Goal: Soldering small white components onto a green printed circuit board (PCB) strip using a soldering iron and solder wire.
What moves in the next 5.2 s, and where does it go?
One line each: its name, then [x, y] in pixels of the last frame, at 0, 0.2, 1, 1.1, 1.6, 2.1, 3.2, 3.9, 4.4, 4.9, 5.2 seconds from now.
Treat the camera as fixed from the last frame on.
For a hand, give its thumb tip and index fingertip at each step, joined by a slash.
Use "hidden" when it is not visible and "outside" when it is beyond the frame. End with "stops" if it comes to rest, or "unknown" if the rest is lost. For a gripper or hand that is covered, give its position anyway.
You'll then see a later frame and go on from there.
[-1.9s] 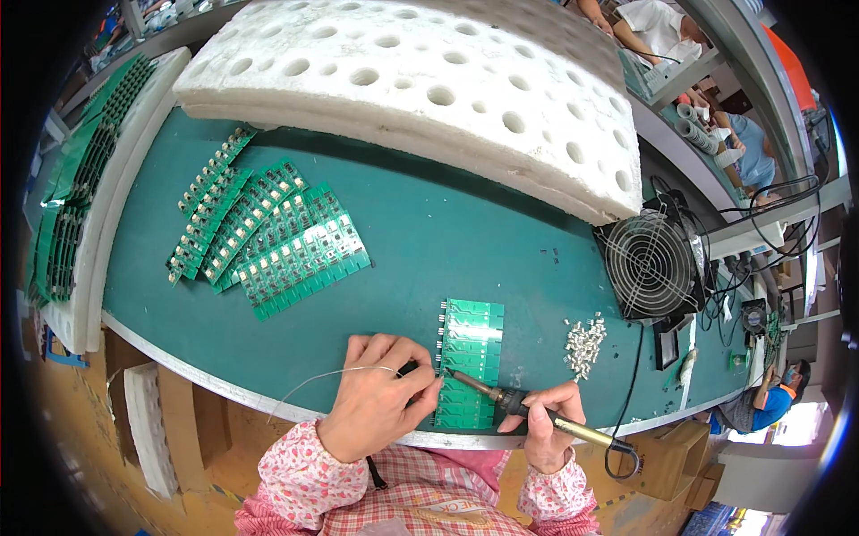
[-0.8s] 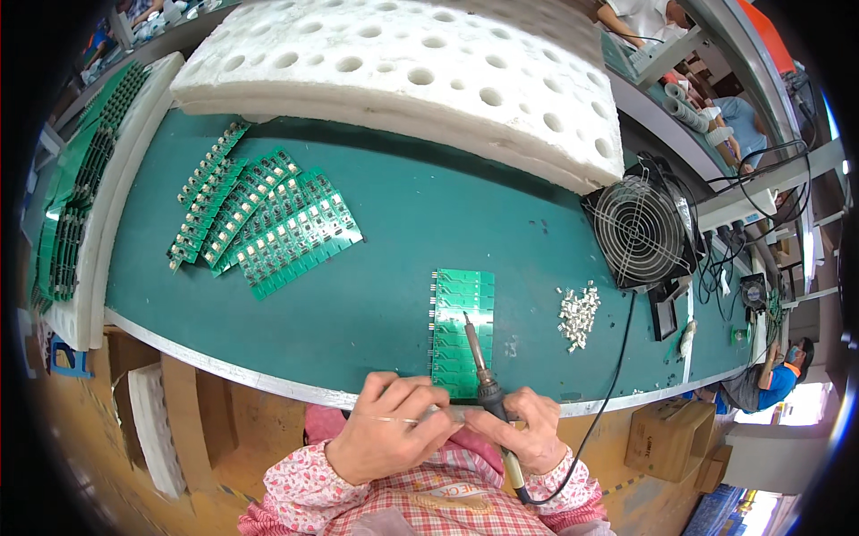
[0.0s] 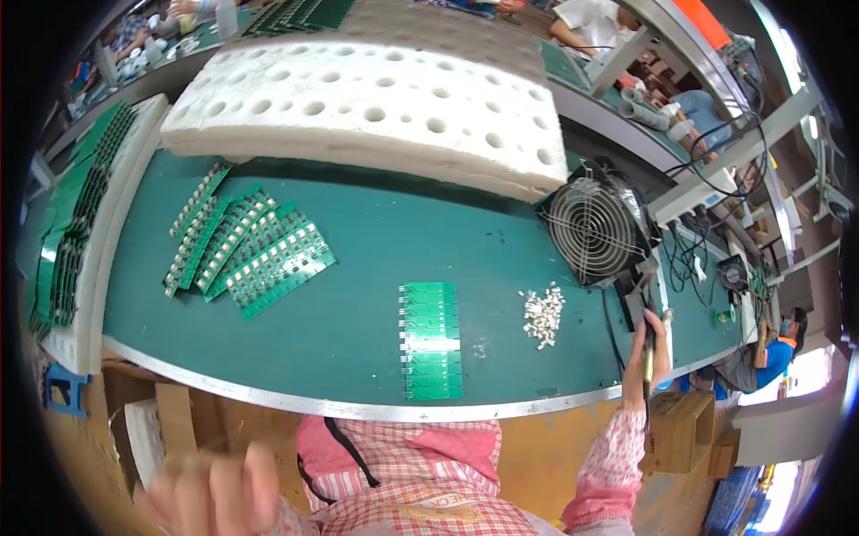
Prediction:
soldering iron: [650, 335] [618, 367] [473, 404] [473, 401] [497, 351] [495, 370] stops
thin solder wire: [298, 439] [263, 441] [348, 405] [346, 402] [332, 383] [327, 366] stops
left hand: [132, 472]/[172, 518] [163, 461]/[198, 511] [409, 434]/[393, 430] [402, 429]/[386, 425] [371, 376]/[367, 388] [376, 365]/[367, 378] [388, 370]/[377, 381] [388, 365]/[379, 375] stops
right hand: [640, 327]/[648, 313] [605, 358]/[612, 346] [447, 431]/[439, 416] [445, 431]/[442, 417] [447, 394]/[475, 353] [455, 394]/[474, 367] [497, 369]/[494, 369] [504, 367]/[500, 368] stops

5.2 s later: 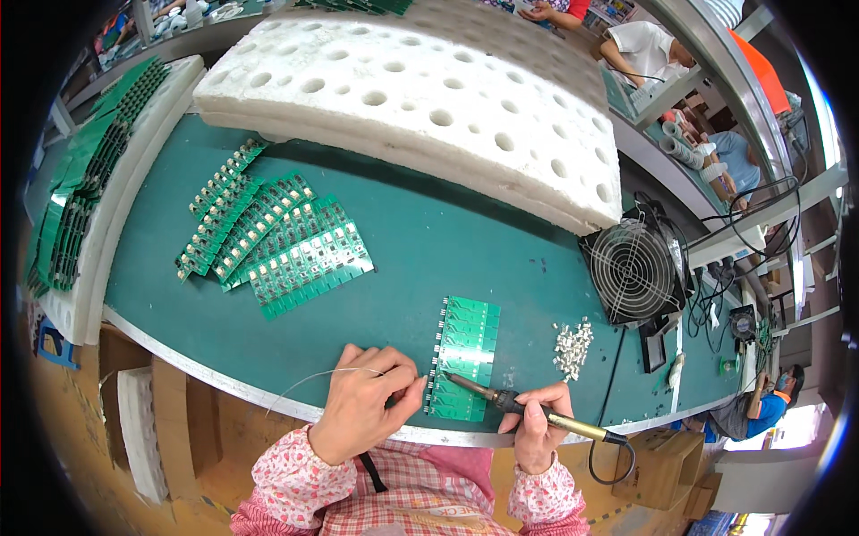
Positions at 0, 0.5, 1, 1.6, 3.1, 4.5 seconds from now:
thin solder wire: [349, 370] [350, 372] [353, 373] [355, 377] [356, 380] [357, 385]
left hand: [419, 384]/[408, 390] [420, 387]/[408, 395] [424, 388]/[413, 393] [425, 389]/[414, 393] [423, 398]/[412, 400] [418, 402]/[412, 398]
right hand: [531, 400]/[525, 398] [528, 402]/[523, 404] [511, 416]/[515, 415] [516, 413]/[518, 412] [523, 414]/[520, 414] [535, 421]/[531, 418]

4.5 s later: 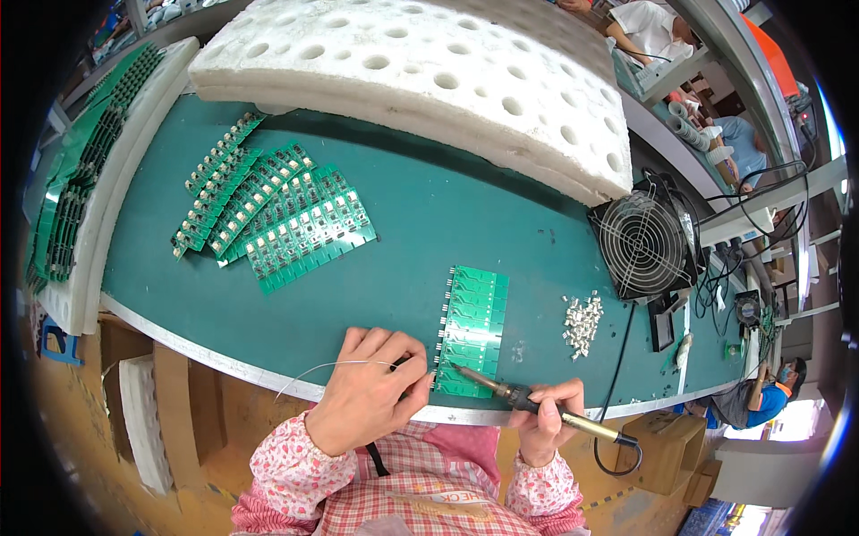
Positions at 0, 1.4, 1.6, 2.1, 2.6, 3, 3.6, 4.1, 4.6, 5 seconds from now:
soldering iron: [526, 399] [529, 404] [533, 400] [505, 398] [514, 369] [528, 374] [526, 381] [548, 395] [524, 397] [517, 400]
thin solder wire: [360, 362] [360, 360] [370, 388] [354, 391] [342, 363] [343, 369] [349, 368] [335, 361] [344, 358] [347, 360]
left hand: [423, 379]/[417, 374] [420, 375]/[416, 373] [430, 404]/[425, 400] [430, 413]/[412, 415] [418, 367]/[401, 375] [421, 363]/[406, 372] [402, 354]/[391, 368] [391, 358]/[378, 373] [408, 374]/[395, 386] [412, 379]/[399, 388]
right hand: [545, 398]/[540, 395] [540, 403]/[538, 397] [510, 410]/[515, 400] [476, 410]/[482, 401] [474, 387]/[494, 368] [482, 387]/[509, 369] [498, 388]/[509, 378] [534, 407]/[548, 396] [528, 398]/[531, 391] [520, 399]/[525, 392]

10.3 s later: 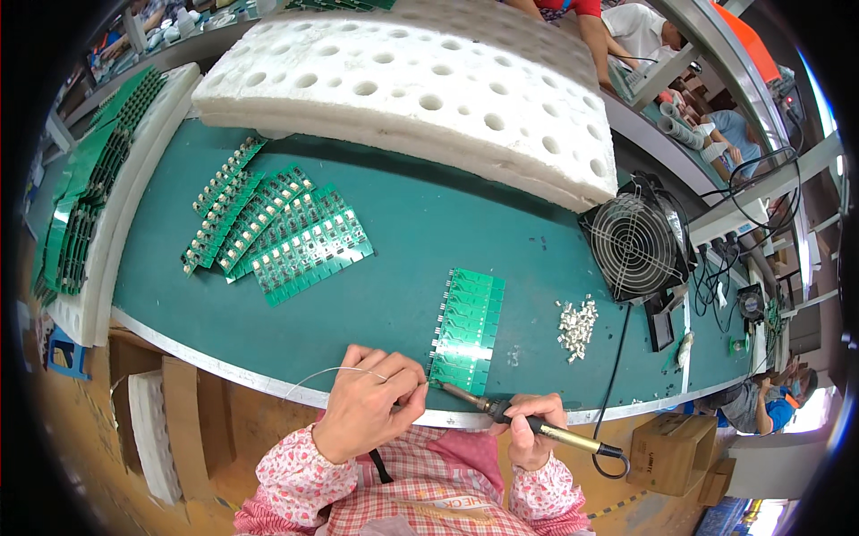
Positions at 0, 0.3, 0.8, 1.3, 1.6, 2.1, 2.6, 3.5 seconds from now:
soldering iron: [510, 414] [509, 414] [506, 413] [510, 417] [506, 417] [505, 418] [518, 414] [541, 338]
left hand: [421, 388]/[410, 396] [423, 387]/[414, 389] [422, 386]/[413, 386] [412, 394]/[408, 393] [417, 392]/[414, 389] [417, 391]/[414, 389] [412, 385]/[404, 386] [361, 392]/[375, 420]
right hand: [507, 413]/[513, 408] [500, 412]/[508, 407] [498, 412]/[507, 407] [507, 415]/[511, 409] [499, 414]/[507, 409] [498, 414]/[507, 412] [519, 410]/[522, 407] [504, 360]/[523, 332]

